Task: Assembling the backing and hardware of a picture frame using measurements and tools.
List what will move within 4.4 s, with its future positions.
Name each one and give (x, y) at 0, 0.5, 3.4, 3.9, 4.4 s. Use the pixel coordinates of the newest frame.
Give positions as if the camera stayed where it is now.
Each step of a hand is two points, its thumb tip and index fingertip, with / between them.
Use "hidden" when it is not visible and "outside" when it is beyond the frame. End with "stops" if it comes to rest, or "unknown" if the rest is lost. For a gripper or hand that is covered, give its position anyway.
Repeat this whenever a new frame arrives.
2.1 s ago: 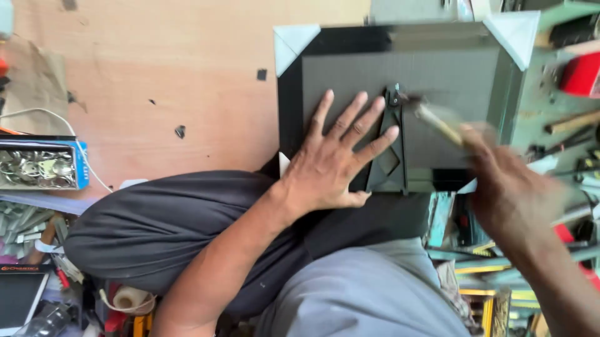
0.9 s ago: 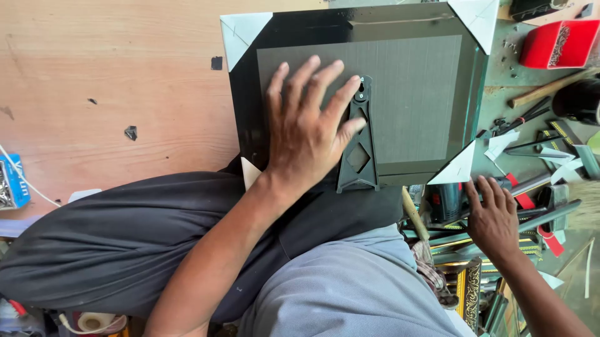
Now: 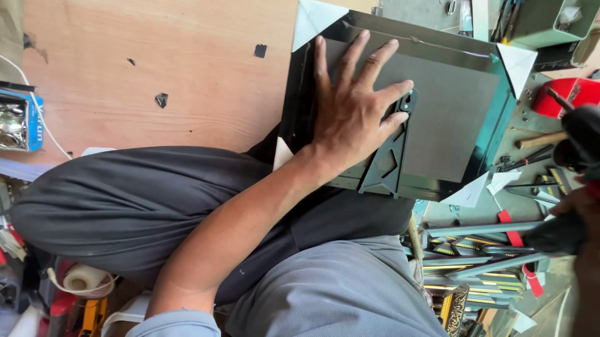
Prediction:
dark cordless drill with red switch: (506, 177) (555, 131) (558, 100) hidden hidden
left hand: (404, 121)/(405, 91) (403, 118)/(407, 86) (404, 114)/(413, 91) (405, 114)/(410, 104) (406, 110)/(411, 103)

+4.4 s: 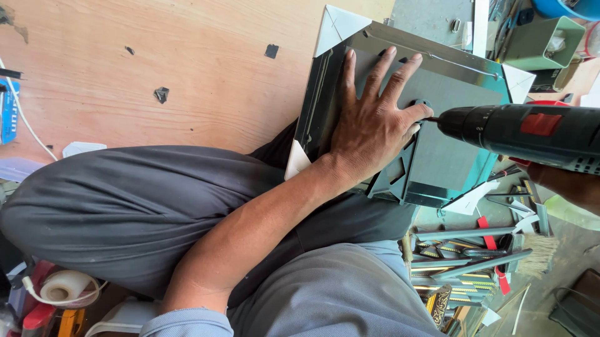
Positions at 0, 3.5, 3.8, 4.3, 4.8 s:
black picture frame with white corner protectors: (408, 114) (397, 119) (405, 125) (451, 135) (451, 135)
dark cordless drill with red switch: hidden (514, 157) (536, 228) (474, 221) (457, 217)
left hand: (418, 125)/(424, 119) (419, 209)/(421, 190) (421, 228)/(430, 206) (489, 298)/(505, 272) (369, 185)/(374, 166)

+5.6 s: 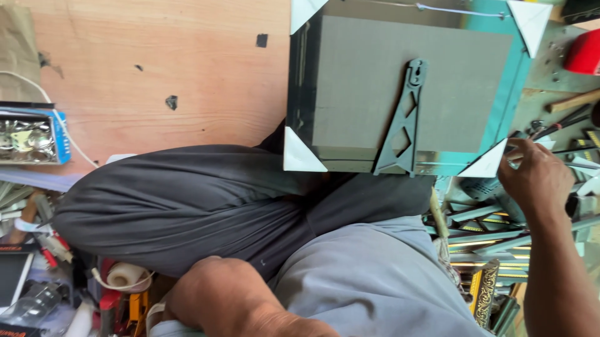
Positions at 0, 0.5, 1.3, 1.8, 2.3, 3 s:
black picture frame with white corner protectors: (411, 86) (413, 90) (402, 145) (383, 164) stops
left hand: (377, 167)/(371, 132) (409, 136)/(393, 84) (296, 123)/(283, 89) (226, 126)/(198, 103) (144, 182)/(131, 193) (153, 184)/(141, 197)
right hand: (502, 157)/(511, 148) (519, 134)/(511, 132) (510, 145)/(501, 155) (502, 65)/(515, 58) (492, 62)/(507, 60) (500, 45)/(498, 55)

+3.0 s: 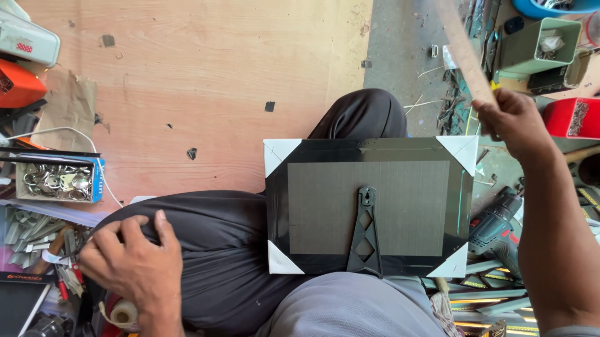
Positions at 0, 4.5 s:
long steel ruler: (464, 51) (399, 151)
left hand: (158, 225)/(146, 236) (281, 160)/(274, 128)

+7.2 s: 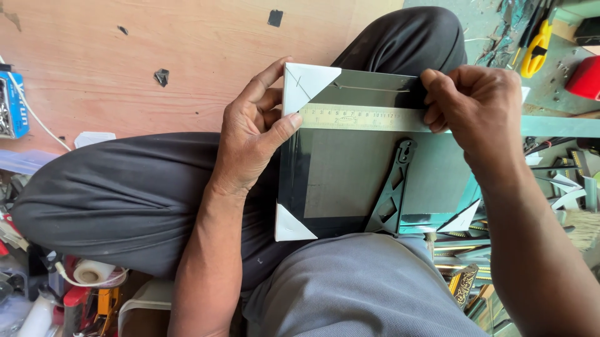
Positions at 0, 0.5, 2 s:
black picture frame with white corner protectors: (394, 154) (395, 157) (406, 169)
long steel ruler: (422, 120) (424, 121) (455, 134)
left hand: (300, 118)/(287, 61) (301, 118)/(286, 62) (304, 117)/(292, 77)
right hand: (426, 77)/(428, 100) (421, 94)/(426, 116) (567, 140)/(570, 152)

